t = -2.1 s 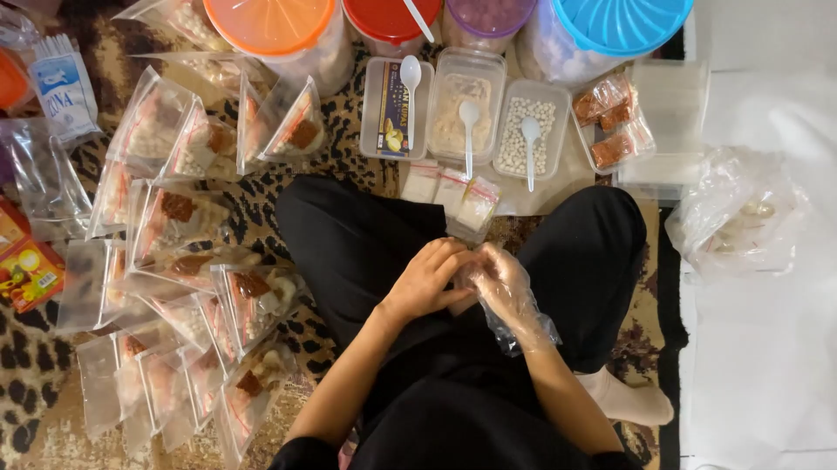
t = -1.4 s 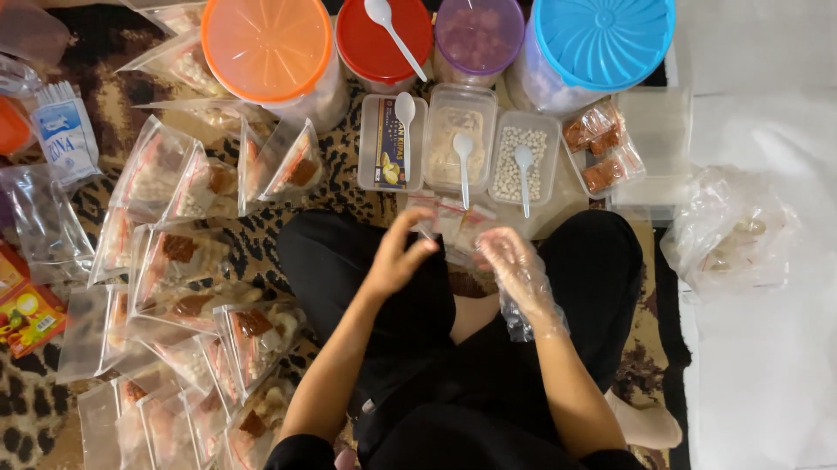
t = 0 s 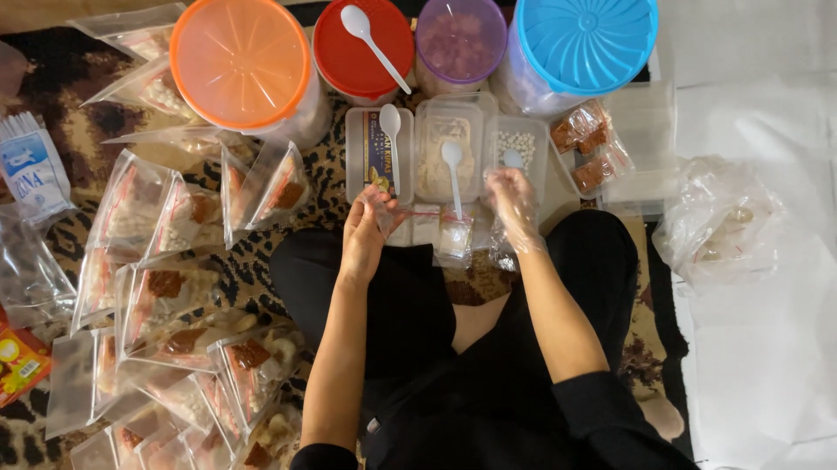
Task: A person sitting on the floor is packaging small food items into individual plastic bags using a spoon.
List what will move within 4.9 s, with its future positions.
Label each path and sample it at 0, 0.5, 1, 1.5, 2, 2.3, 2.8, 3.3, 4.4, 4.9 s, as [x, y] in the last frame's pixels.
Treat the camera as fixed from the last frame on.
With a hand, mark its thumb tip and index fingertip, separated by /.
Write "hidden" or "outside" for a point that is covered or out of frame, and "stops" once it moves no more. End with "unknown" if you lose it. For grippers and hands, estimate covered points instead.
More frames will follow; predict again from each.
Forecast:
small clear zip bag: [385, 211] [387, 209] [383, 209] [386, 207] [386, 207] [385, 209] [385, 209] [388, 209] [409, 257] [400, 294]
white plastic spoon: [454, 174] [454, 174] [453, 171] [449, 124] [474, 150] [447, 156] [456, 182] [464, 182] [456, 178] [456, 178]
clear rectangular container lid: [463, 144] [596, 58] [599, 42] stops
left hand: [367, 203]/[376, 187] [378, 208]/[381, 191] [376, 205]/[378, 188] [380, 203]/[382, 188] [383, 203]/[384, 187] [383, 205]/[383, 188] [385, 203]/[384, 187] [387, 203]/[386, 186] [382, 248]/[408, 231] [376, 294]/[394, 253]
right hand: [486, 175]/[490, 174] [607, 112]/[611, 112] [455, 222]/[453, 199] [464, 130]/[457, 122] [494, 162]/[482, 151] [456, 182]/[445, 167] [457, 207]/[453, 200] [466, 194]/[460, 188] [727, 238]/[763, 201] unknown

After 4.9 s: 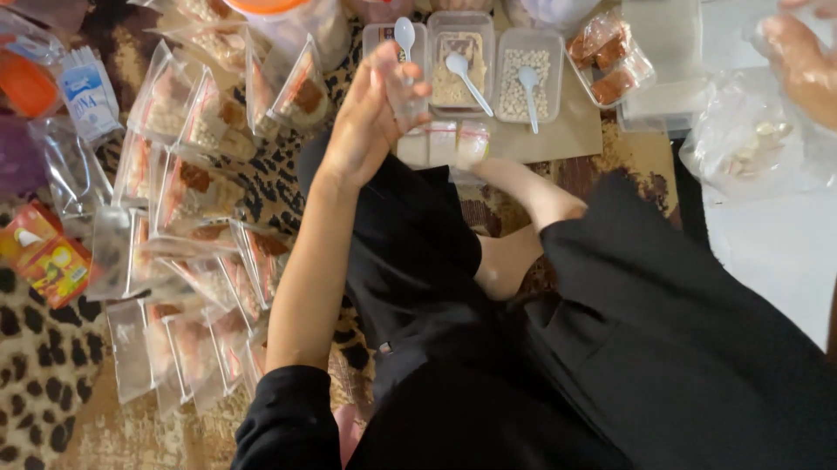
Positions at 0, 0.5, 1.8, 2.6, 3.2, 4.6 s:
small clear zip bag: [403, 91] [504, 37] [382, 54] [383, 44] [383, 45] [437, 63]
white plastic spoon: [467, 80] [467, 80] [464, 17] [465, 85] [473, 74] [511, 86]
left hand: [378, 74]/[397, 52] [487, 16]/outside [384, 46]/[379, 40] [384, 38]/[383, 36] [386, 38]/[384, 37] [451, 78]/[438, 43]

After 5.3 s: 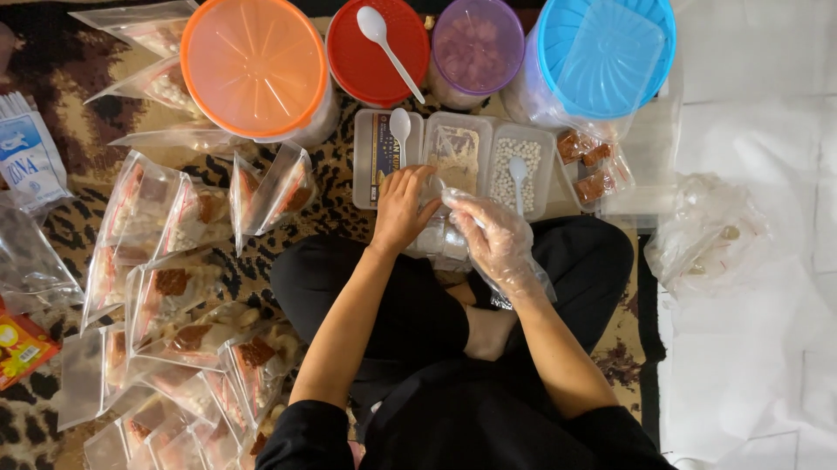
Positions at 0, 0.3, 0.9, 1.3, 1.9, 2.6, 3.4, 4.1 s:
white plastic spoon: [456, 200] [484, 189] [500, 194] [491, 188] [491, 182] [497, 187] [479, 191] [484, 189]
right hand: [452, 210]/[444, 197] [512, 192]/[497, 187] [533, 197]/[521, 191] [533, 185]/[513, 181] [519, 188]/[505, 181] [541, 187]/[522, 182] [505, 194]/[494, 187] [524, 190]/[507, 184]

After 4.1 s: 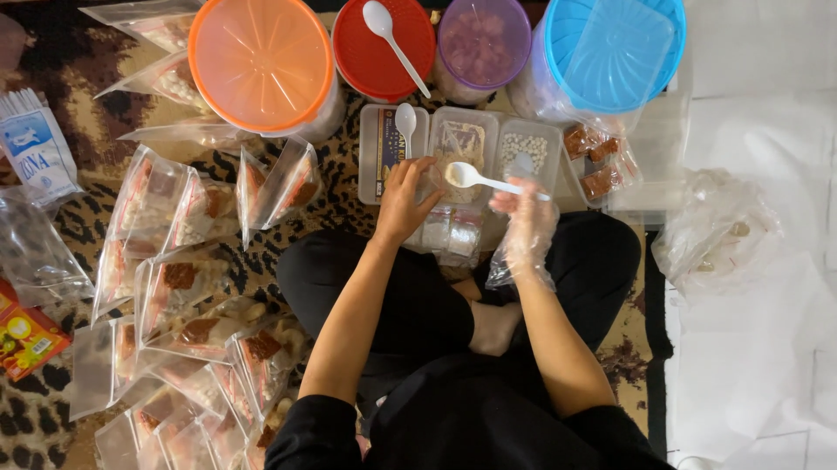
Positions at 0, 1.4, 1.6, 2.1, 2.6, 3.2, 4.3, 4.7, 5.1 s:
small clear zip bag: [430, 183] [430, 182] [429, 180] [428, 179] [429, 180] [428, 179] [428, 179] [432, 176] [453, 184]
white plastic spoon: [490, 183] [490, 179] [454, 188] [485, 183] [497, 181] [495, 172] [463, 185] [473, 190] [494, 201]
left hand: [443, 192]/[434, 161] [441, 191]/[433, 161] [441, 191]/[431, 160] [439, 190]/[430, 158] [439, 191]/[431, 161] [439, 190]/[430, 160] [439, 190]/[429, 158] [440, 184]/[429, 158] [435, 174]/[433, 177]
right hand: [531, 184]/[513, 178] [525, 180]/[508, 175] [463, 193]/[455, 181] [512, 187]/[502, 178] [543, 183]/[521, 176] [536, 177]/[515, 169] [482, 191]/[473, 181] [491, 231]/[475, 200] [494, 198]/[512, 206]

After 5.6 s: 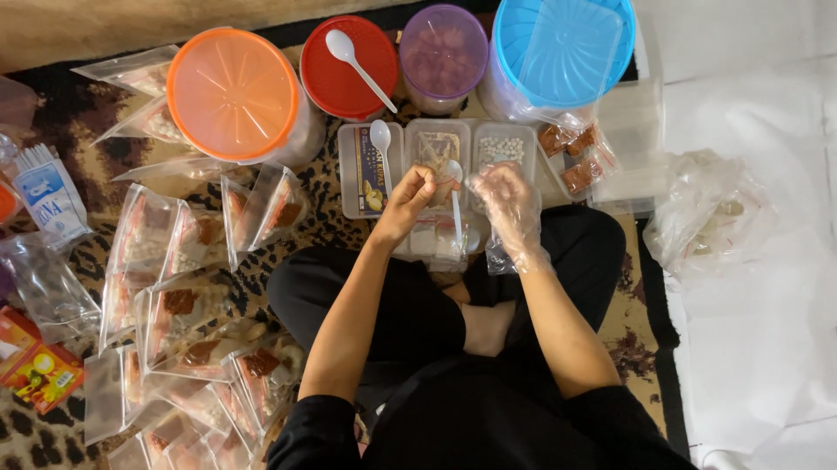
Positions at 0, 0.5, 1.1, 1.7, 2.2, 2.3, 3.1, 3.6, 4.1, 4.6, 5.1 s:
small clear zip bag: [445, 188] [446, 195] [447, 210] [450, 227] [445, 231] [445, 230] [431, 222] [422, 219] [390, 196] [392, 195] [401, 203]
white plastic spoon: [455, 193] [455, 193] [455, 193] [455, 193] [455, 193] [455, 193] [455, 193] [455, 193] [452, 183] [464, 166] [484, 171]
left hand: [437, 180]/[437, 181] [436, 186]/[437, 187] [459, 224]/[456, 200] [456, 247]/[453, 224] [434, 232]/[439, 198] [439, 234]/[444, 202] [453, 234]/[428, 200] [424, 219]/[413, 195] [384, 192]/[385, 182] [394, 195]/[391, 181] [416, 203]/[400, 181]
right hand: [472, 180]/[486, 182] [458, 193]/[460, 167] [455, 206]/[462, 205] [459, 218]/[463, 219] [458, 223]/[460, 221] [455, 224]/[456, 221] [440, 229]/[443, 229] [443, 215]/[439, 208] [451, 206]/[452, 208] [479, 165]/[466, 157] [514, 165]/[495, 161]

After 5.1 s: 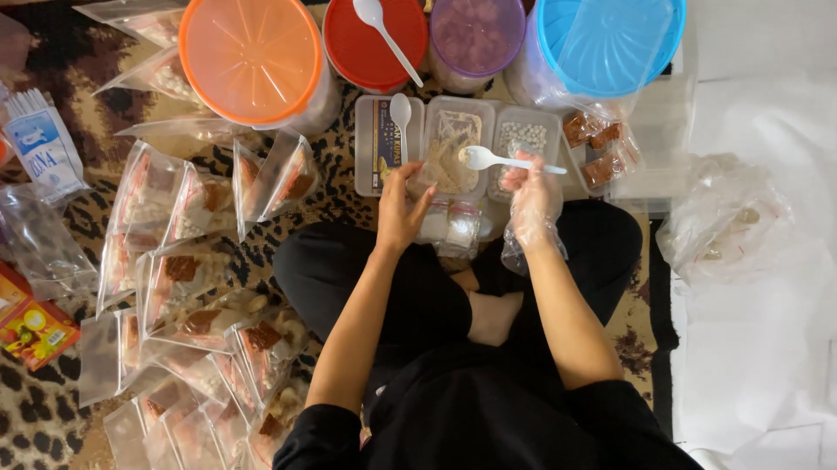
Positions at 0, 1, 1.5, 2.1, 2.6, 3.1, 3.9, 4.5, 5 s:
small clear zip bag: [418, 188] [420, 189] [422, 188] [419, 186] [434, 190] [449, 191] [473, 191] [463, 177] [454, 158]
white plastic spoon: [507, 162] [481, 172] [506, 168] [490, 167] [458, 148] stops
left hand: [434, 189]/[419, 165] [440, 191]/[422, 164] [438, 188]/[423, 163] [434, 186]/[420, 161] [414, 176]/[421, 178] [429, 178]/[437, 184] [454, 186]/[456, 188] [442, 170]/[447, 171] [443, 157]/[448, 160]
right hand: [539, 158]/[519, 151] [492, 167]/[479, 163] [537, 164]/[517, 159] [504, 171]/[489, 163] [472, 199]/[484, 198] [471, 180]/[478, 164] [494, 192]/[502, 186] [486, 180]/[496, 169] [471, 174]/[497, 123]

